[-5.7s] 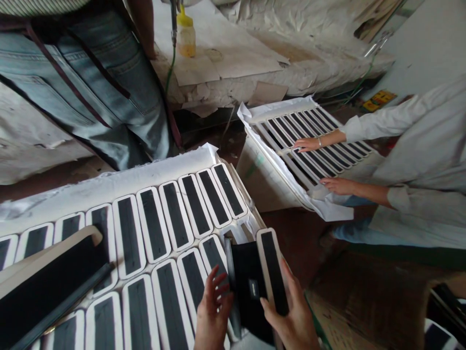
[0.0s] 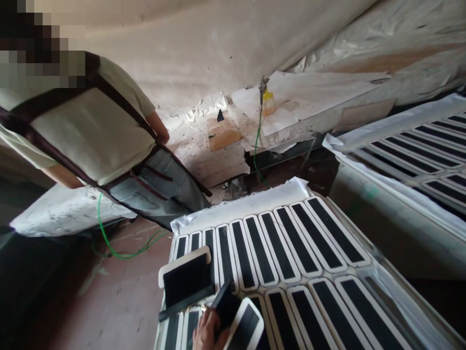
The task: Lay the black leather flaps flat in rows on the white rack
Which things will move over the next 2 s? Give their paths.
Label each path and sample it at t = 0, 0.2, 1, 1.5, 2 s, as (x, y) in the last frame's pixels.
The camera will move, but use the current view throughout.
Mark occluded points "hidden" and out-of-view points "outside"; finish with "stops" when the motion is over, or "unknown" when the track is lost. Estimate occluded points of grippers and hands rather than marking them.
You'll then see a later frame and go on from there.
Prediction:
black leather flap piece with white-rimmed end: hidden (234, 329) (353, 348) (462, 329) (426, 322)

